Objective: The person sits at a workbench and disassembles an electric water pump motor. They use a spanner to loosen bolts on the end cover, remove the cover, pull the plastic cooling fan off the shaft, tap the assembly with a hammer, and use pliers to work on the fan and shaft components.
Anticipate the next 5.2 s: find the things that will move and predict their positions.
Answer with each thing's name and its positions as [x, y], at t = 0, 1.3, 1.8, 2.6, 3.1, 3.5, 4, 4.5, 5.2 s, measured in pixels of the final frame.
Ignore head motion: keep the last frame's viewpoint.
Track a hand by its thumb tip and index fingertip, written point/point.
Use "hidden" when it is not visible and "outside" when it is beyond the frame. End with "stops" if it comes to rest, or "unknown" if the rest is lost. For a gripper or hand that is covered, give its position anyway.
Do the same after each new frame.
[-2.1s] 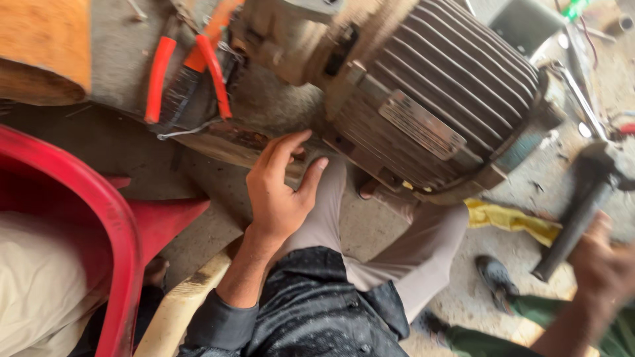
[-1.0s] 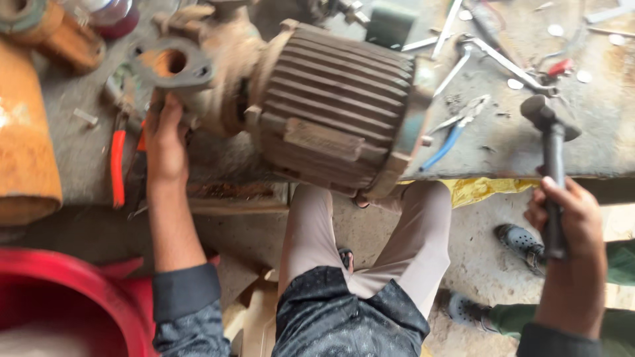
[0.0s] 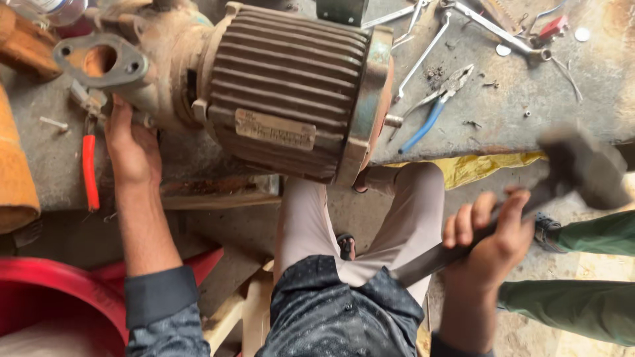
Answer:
black-handled hammer: [546, 193] [435, 172] [554, 105] [550, 75] stops
left hand: [112, 79]/[130, 52] [108, 78]/[126, 50] [109, 78]/[129, 55] [109, 80]/[125, 54] [111, 79]/[127, 56] [106, 71]/[121, 44] [110, 77]/[125, 49] [112, 82]/[126, 52] [109, 72]/[114, 40]
right hand: [521, 200]/[497, 198] [398, 198]/[411, 187] [518, 124]/[535, 124] [441, 110]/[447, 93] [397, 117]/[398, 128] [399, 110]/[395, 135] [420, 112]/[400, 120] [398, 117]/[396, 114] [399, 129]/[398, 118]

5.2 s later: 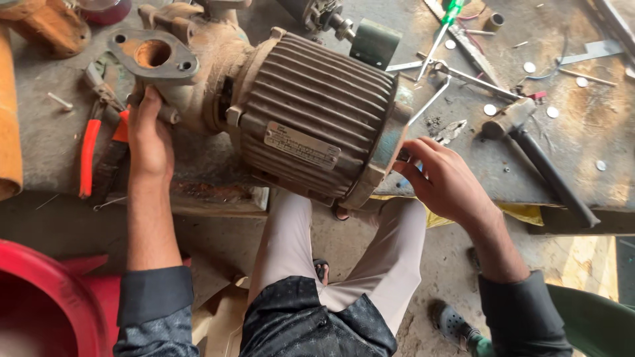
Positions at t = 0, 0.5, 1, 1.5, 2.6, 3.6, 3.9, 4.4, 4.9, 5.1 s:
yellowish-brown plastic fan: hidden outside outside outside outside [428, 154] [441, 157] [462, 192] [459, 195] [478, 200]
left hand: [150, 69]/[158, 41] [151, 73]/[153, 40] [150, 72]/[159, 43] [208, 146]/[179, 108] [364, 115]/[345, 87] [356, 95]/[348, 79] [356, 94]/[348, 80] [376, 106]/[365, 78] [422, 232]/[441, 194] [425, 241]/[445, 189]
right hand: [400, 166]/[400, 156] [395, 163]/[400, 158] [397, 163]/[396, 147] [475, 129]/[478, 117] outside [409, 197]/[445, 176] [424, 199]/[455, 179] [458, 244]/[466, 202] [425, 243]/[461, 216] [433, 246]/[485, 227]

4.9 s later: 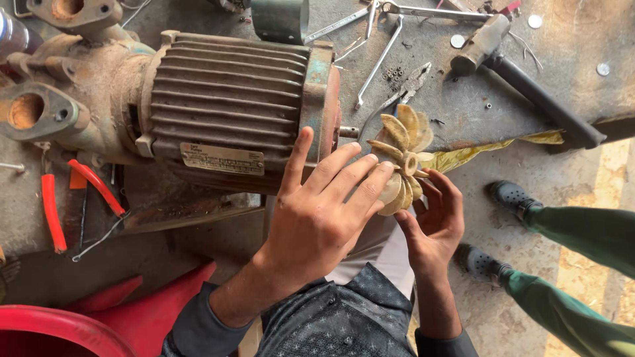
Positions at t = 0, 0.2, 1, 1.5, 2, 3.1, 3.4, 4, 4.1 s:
yellowish-brown plastic fan: [405, 162] [425, 164] [430, 164] [422, 165] [458, 53] hidden hidden hidden hidden
left hand: [380, 207]/[386, 164] [387, 215]/[390, 158] [375, 188]/[383, 157] [387, 176]/[386, 156] [356, 164]/[345, 127] [259, 108]/[257, 100] [262, 107]/[249, 92] [247, 110]/[232, 87] [269, 140]/[252, 114]
right hand: [398, 211]/[435, 171] [405, 214]/[458, 179] [404, 209]/[465, 188] [412, 197]/[468, 183] [459, 100]/[511, 73] outside outside outside outside

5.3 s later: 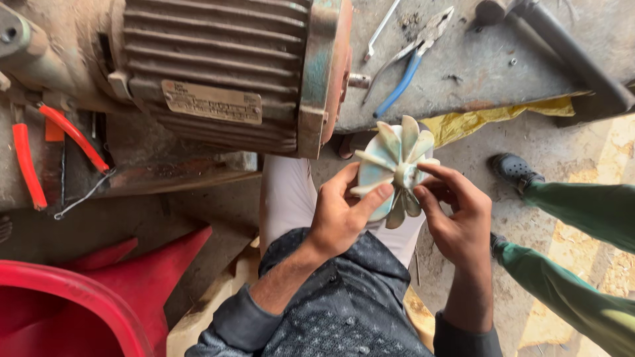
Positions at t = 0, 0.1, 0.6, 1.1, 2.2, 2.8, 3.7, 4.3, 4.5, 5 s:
pale blue-white plastic fan: [397, 173] [395, 174] [403, 160] [401, 155] [423, 157] [460, 182] [455, 181] [496, 226] [486, 218] [465, 172]
left hand: [385, 190]/[386, 172] [385, 187]/[387, 172] [388, 202]/[380, 171] [387, 198]/[390, 172] [403, 202]/[403, 174] [421, 225]/[432, 191] [423, 220]/[432, 181] [436, 238]/[480, 217] [428, 236]/[468, 210] [424, 180]/[439, 181]
right hand: [417, 190]/[422, 166] [413, 190]/[418, 164] [402, 199]/[425, 159] [410, 200]/[422, 186] [437, 195]/[446, 192] [446, 201]/[461, 201] [443, 201]/[454, 203] [455, 231]/[473, 219] [450, 224]/[469, 217] [467, 216]/[477, 218]

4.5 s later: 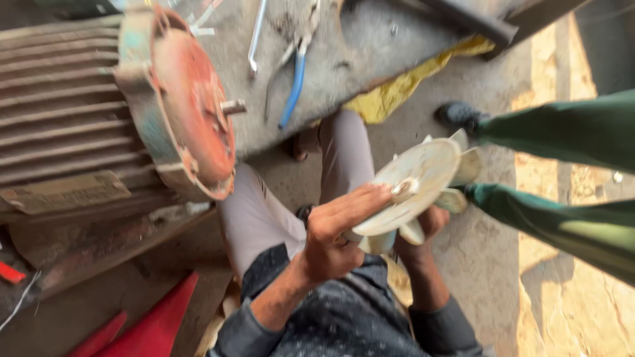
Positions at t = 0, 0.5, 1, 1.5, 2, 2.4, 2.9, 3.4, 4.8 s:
pale blue-white plastic fan: [412, 188] [378, 151] [391, 160] [388, 155] [362, 130] [350, 138] [359, 171] [353, 186] [255, 111]
metal cotter pin: hidden [394, 176] [405, 188] [417, 188] [369, 118] [335, 67] [317, 67] stops
left hand: [365, 225]/[385, 190] [351, 168]/[366, 163] [365, 170]/[379, 166] [369, 174]/[379, 164] [334, 148]/[351, 136] [315, 151]/[337, 144] [338, 202]/[351, 188] [330, 213]/[343, 184] [70, 79]/[18, 31]
right hand: [393, 199]/[407, 187] [398, 190]/[405, 190] [406, 205]/[416, 209] [420, 212]/[426, 218] [438, 160]/[445, 158] [341, 85]/[349, 82] [448, 127]/[414, 109] [437, 174]/[444, 135] [290, 146]/[290, 108]

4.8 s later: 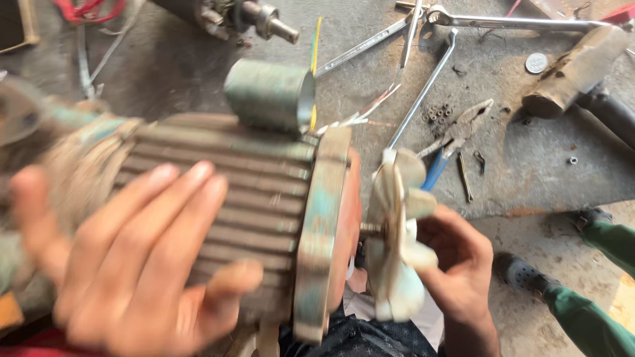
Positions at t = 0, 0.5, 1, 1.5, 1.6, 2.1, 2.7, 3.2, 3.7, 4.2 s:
black-handled hammer: [600, 99] [600, 99] [600, 99] [600, 99] [600, 99] [600, 99] [600, 99] [600, 99] outside [488, 240]
pale blue-white plastic fan: [395, 235] [406, 246] [405, 245] [408, 245] [405, 247] [403, 240] [407, 241] [391, 224] stops
left hand: [260, 247]/[222, 165] [233, 264]/[233, 223] [237, 283]/[238, 230] [244, 292]/[239, 232] [250, 281]/[246, 225] [250, 274]/[249, 227] [255, 228]/[197, 165] [280, 242]/[250, 168] [285, 240]/[248, 164] [283, 239]/[252, 161]
right hand: [407, 257]/[419, 208] [413, 282]/[426, 245] [420, 278]/[429, 242] [425, 273]/[436, 242] [419, 277]/[433, 244] [418, 273]/[431, 242] [413, 272]/[428, 236] [569, 120]/outside outside/[602, 234] [511, 270]/[453, 257]

